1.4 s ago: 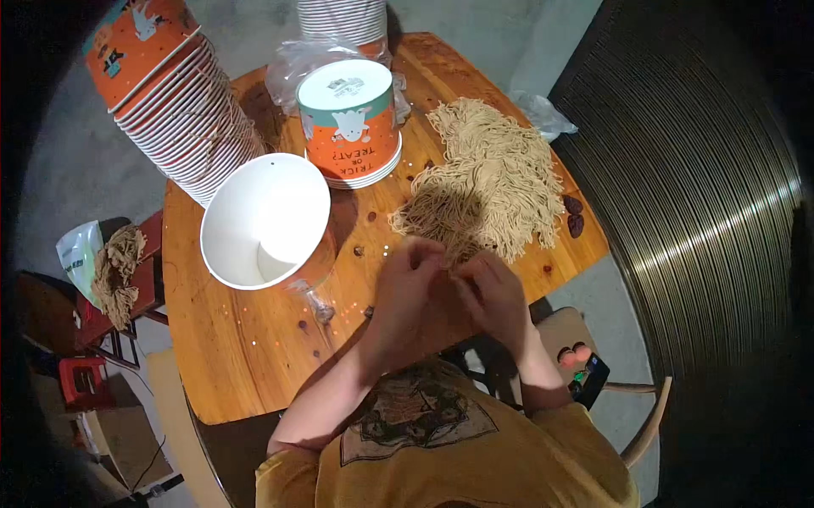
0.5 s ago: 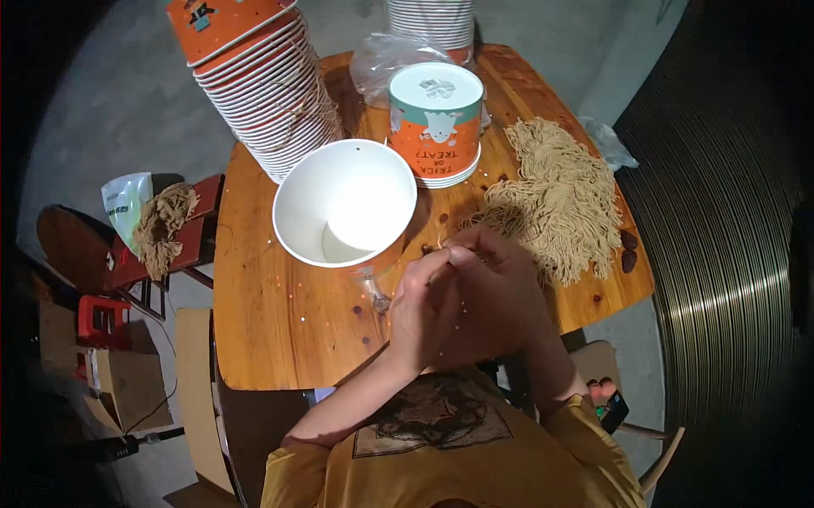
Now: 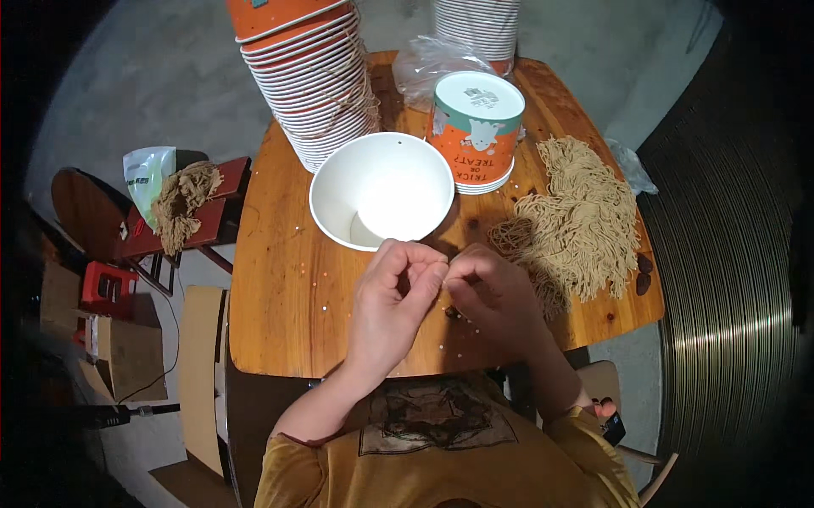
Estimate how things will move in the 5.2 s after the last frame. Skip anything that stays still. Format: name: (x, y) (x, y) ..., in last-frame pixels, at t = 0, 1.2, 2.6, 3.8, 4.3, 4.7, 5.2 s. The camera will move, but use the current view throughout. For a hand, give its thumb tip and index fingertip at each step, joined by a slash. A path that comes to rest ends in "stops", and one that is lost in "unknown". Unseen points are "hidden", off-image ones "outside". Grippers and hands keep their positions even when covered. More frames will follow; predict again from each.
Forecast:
orange Halloween paper bucket: (383, 197) (383, 197) (331, 197) (325, 200) (325, 202) (325, 204) (338, 207)
piece of tan twine: (448, 264) (507, 348) (362, 214) (369, 197) (367, 200) (368, 208) (392, 213)
left hand: (439, 268)/(437, 265) (306, 248)/(318, 224) (352, 223)/(359, 202) (349, 217)/(348, 195) (348, 220)/(348, 198) (353, 216)/(358, 201) (387, 202)/(381, 207)
right hand: (450, 287)/(454, 274) outside (377, 215)/(372, 216) (377, 209)/(387, 197) (376, 211)/(384, 201) (382, 215)/(385, 205) (404, 215)/(409, 209)

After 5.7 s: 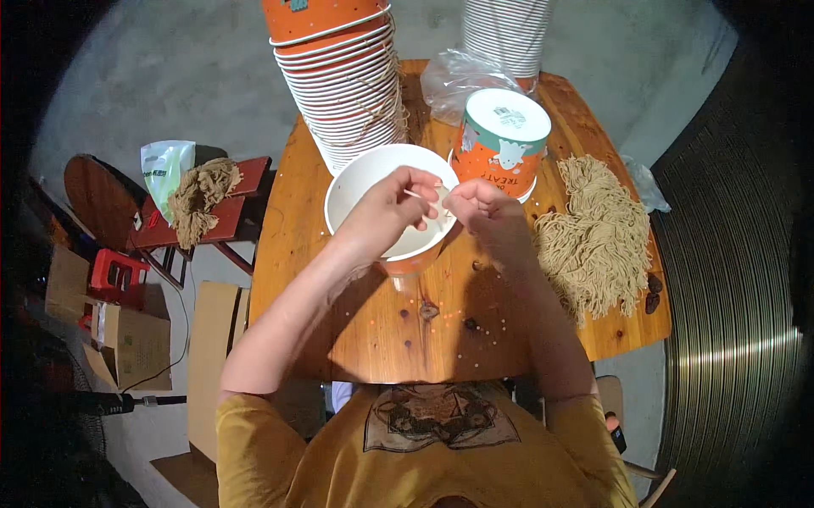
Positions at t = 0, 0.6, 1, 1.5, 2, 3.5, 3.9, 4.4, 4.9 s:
piece of tan twine: (443, 192) (456, 197) (467, 200) (463, 224) (461, 231) (465, 222) (458, 223) (452, 231) (464, 223)
left hand: (438, 199)/(437, 196) (457, 208)/(456, 212) (459, 218)/(461, 226) (460, 219)/(462, 223) (448, 224)/(454, 220) (457, 215)/(460, 220) (451, 217)/(454, 213) (442, 220)/(445, 214) (446, 237)/(445, 216)
right hand: (450, 202)/(447, 207) (466, 199)/(460, 193) (482, 183)/(480, 186) (458, 231)/(459, 239) (473, 232)/(467, 237) (468, 229)/(457, 233) (468, 232)/(457, 231) (466, 236)/(462, 229) (491, 217)/(479, 219)

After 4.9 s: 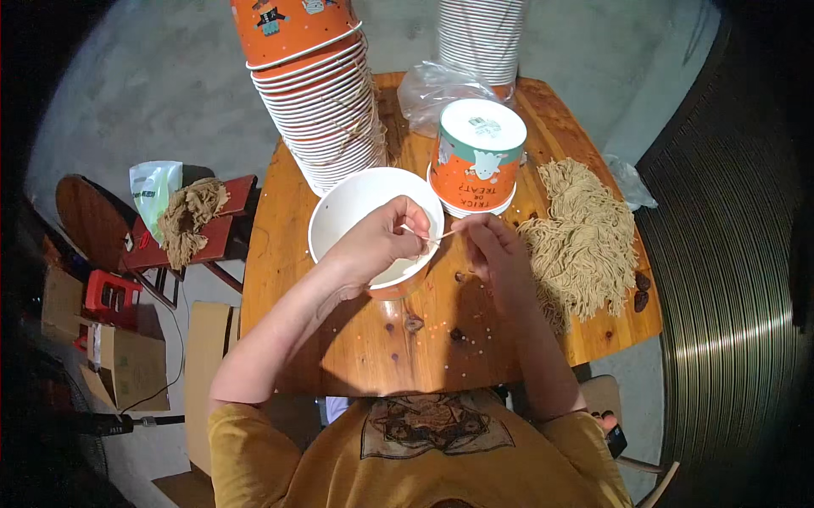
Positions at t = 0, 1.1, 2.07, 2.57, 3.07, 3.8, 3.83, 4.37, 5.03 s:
left hand: (425, 251)/(423, 230) (428, 240)/(426, 230) (426, 241)/(423, 238) (436, 245)/(437, 227) (441, 240)/(438, 229) (433, 242)/(428, 242) stops
right hand: (468, 229)/(457, 231) (444, 244)/(453, 239) (442, 247)/(449, 243) (450, 239)/(455, 239) (449, 244)/(455, 233) (450, 244)/(455, 241) (450, 244)/(455, 241) (454, 241)/(457, 239) (458, 241)/(460, 238)

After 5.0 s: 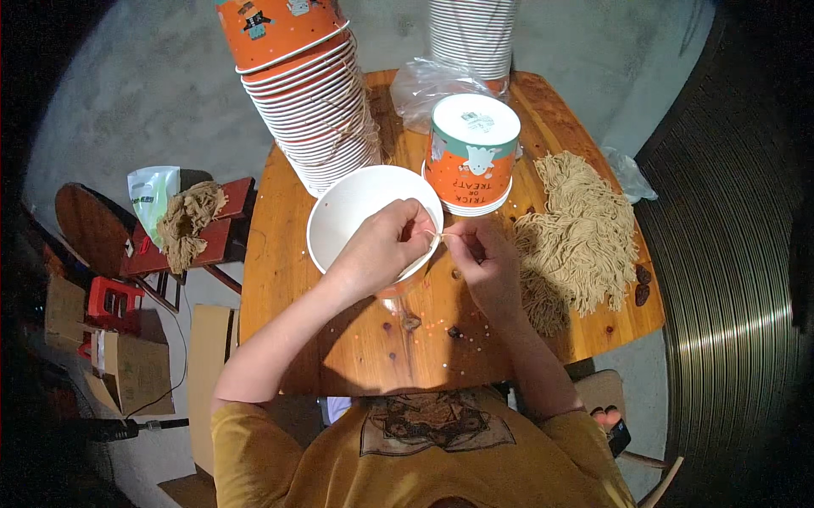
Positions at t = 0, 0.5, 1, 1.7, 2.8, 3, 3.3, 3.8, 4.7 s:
orange Halloween paper bucket: (378, 231) (378, 232) (380, 231) (381, 231) (370, 227) (356, 233) (347, 240) (352, 239) (367, 222)
piece of tan twine: (439, 235) (442, 237) (446, 240) (443, 243) (435, 238) (414, 233) (406, 227) (415, 223) (422, 232)
left hand: (426, 239)/(420, 236) (427, 235)/(419, 233) (430, 236)/(421, 236) (423, 234)/(415, 234) (393, 279)/(379, 272) (368, 278)/(358, 269) (401, 240)/(389, 235) (395, 264)/(386, 260) (313, 271)/(329, 256)
right hand: (453, 238)/(455, 235) (453, 242)/(456, 233) (449, 248)/(455, 238) (457, 256)/(463, 249) (459, 225)/(458, 212) (431, 222)/(429, 213) (416, 228)/(417, 212) (433, 203)/(435, 199) (451, 220)/(439, 212)

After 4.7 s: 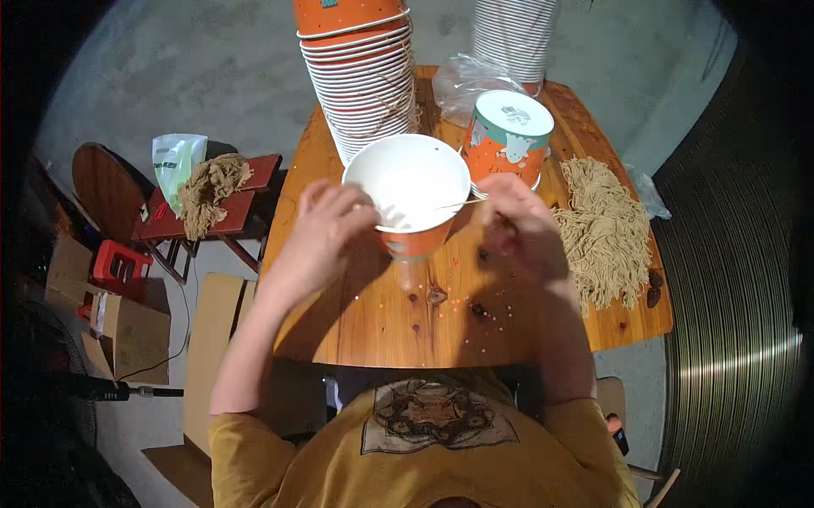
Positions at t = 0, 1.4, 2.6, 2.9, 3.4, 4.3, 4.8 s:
orange Halloween paper bucket: (407, 193) (385, 194) stops
piece of tan twine: (463, 203) (454, 200) (430, 189) stops
left hand: (348, 234)/(367, 220) (586, 461)/(629, 427) outside outside outside outside outside
right hand: (492, 194)/(480, 187) (454, 233)/(454, 224) (464, 215)/(461, 211) (469, 216)/(463, 214) (468, 217)/(463, 214) (461, 217)/(454, 214) (463, 219)/(456, 217)

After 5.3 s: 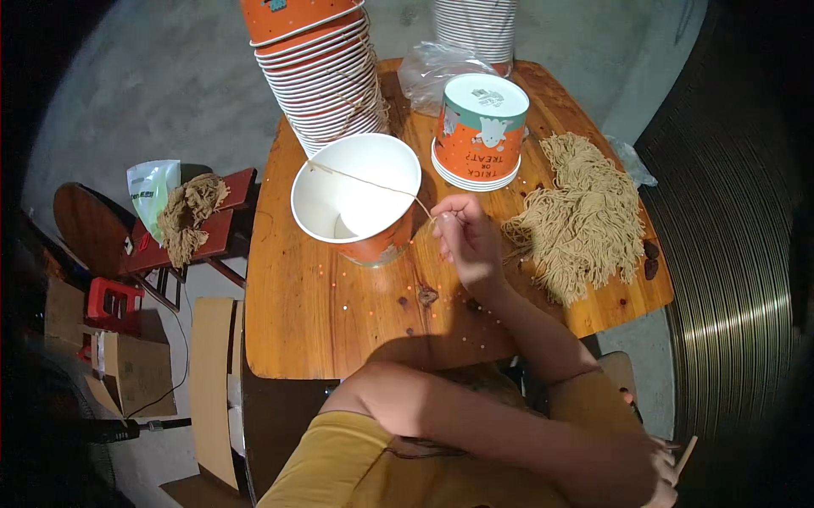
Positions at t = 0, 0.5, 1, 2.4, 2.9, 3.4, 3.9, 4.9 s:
left hand: (633, 443)/(634, 461) outside outside outside (622, 473)/(644, 452) (438, 265)/(436, 261) (417, 264)/(408, 262) (413, 226)/(402, 218)
right hand: (443, 217)/(435, 212) (458, 215)/(452, 211) (448, 219)/(443, 212) (457, 207)/(451, 205) (448, 213)/(443, 211) (443, 242)/(441, 236) (432, 254)/(431, 250) (444, 221)/(450, 216)

